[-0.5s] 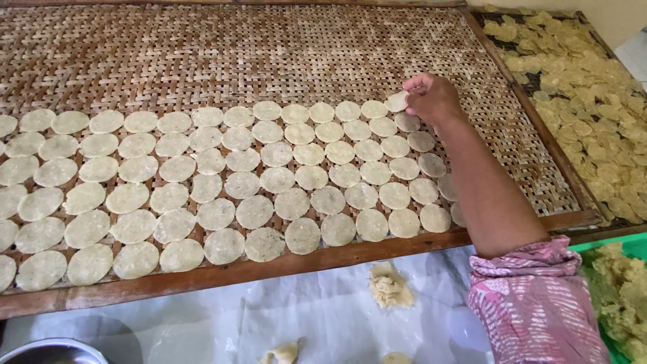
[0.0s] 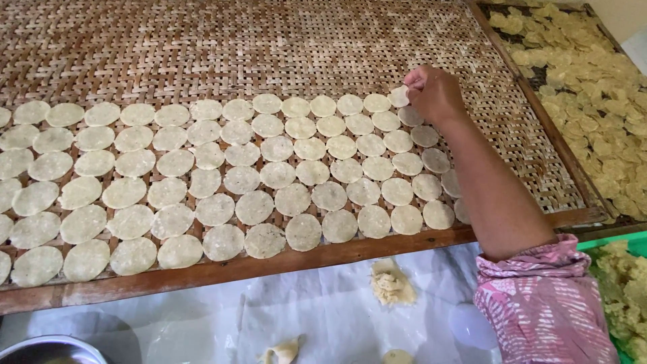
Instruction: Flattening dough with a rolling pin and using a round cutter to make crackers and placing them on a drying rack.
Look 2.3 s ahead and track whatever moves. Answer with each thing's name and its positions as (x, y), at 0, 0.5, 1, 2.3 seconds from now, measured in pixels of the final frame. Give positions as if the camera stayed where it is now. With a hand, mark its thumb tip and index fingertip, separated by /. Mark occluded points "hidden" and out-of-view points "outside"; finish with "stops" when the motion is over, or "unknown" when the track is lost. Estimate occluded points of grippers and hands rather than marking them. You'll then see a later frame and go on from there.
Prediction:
right hand: (409, 94)/(409, 84) (428, 110)/(418, 92) (423, 359)/(434, 358) outside/(416, 350)

